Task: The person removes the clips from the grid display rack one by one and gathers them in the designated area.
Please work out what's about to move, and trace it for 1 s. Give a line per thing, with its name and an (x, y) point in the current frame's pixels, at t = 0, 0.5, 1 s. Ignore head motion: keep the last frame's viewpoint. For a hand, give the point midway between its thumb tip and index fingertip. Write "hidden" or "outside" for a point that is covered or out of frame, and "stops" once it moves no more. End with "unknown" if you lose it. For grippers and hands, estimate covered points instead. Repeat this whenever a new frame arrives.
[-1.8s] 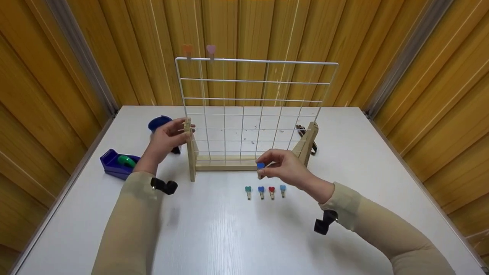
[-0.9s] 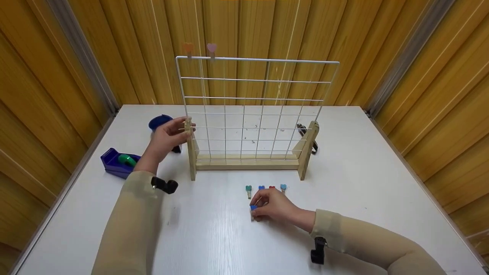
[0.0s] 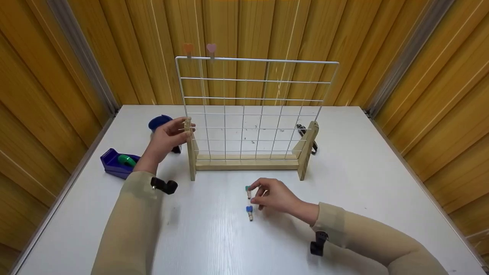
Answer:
right hand: (254, 199) (250, 159) (242, 94)

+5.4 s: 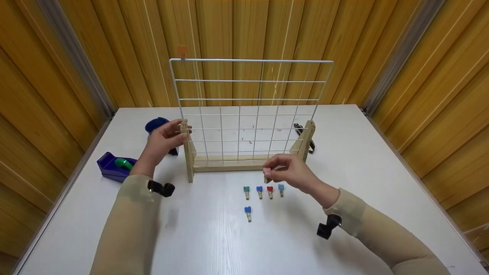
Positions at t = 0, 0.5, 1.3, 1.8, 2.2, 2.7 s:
pink heart clip: (267, 173) (264, 206) (261, 210) stops
right hand: (268, 173) (265, 207) (263, 211) (264, 199) (258, 176) (242, 137)

